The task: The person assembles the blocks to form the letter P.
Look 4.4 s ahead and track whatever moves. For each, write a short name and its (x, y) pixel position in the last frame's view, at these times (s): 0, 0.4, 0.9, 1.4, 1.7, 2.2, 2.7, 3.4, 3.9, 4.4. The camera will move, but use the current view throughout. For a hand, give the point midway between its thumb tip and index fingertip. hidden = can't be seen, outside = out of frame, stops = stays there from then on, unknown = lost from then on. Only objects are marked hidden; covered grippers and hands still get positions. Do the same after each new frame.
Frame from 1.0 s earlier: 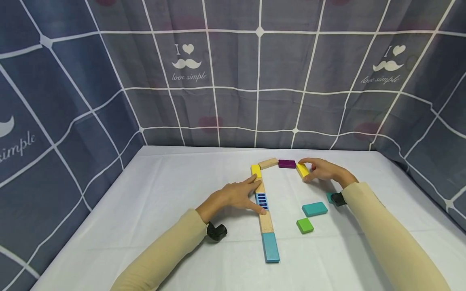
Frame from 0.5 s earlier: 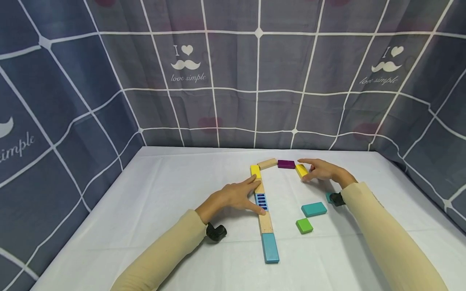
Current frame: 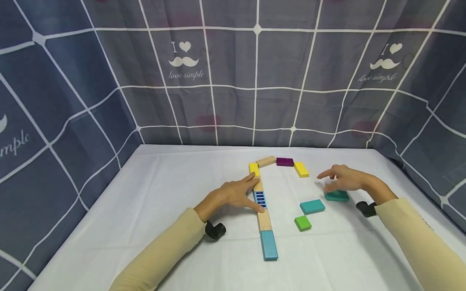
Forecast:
dark teal rectangular block: (336, 196) (335, 195) (307, 187) (302, 183) stops
light teal rectangular block: (312, 207) (312, 207) (312, 207) (312, 207) (312, 207) (312, 207) (312, 207) (310, 206) (287, 186) (280, 183)
right hand: (320, 186) (333, 198) (306, 190) (300, 186) (301, 184) (302, 186) (301, 185) (307, 210) (284, 192) (278, 187)

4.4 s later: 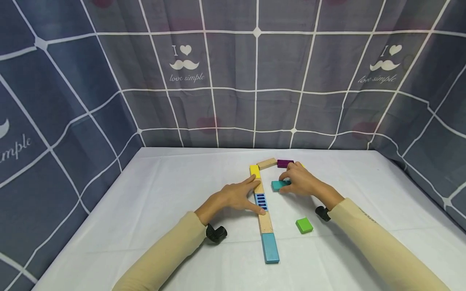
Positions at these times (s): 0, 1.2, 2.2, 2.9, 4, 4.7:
small green block: (304, 226) (304, 226) (274, 189) (268, 186) stops
right hand: (279, 189) (290, 212) (273, 195) (266, 189) (278, 187) (295, 188)

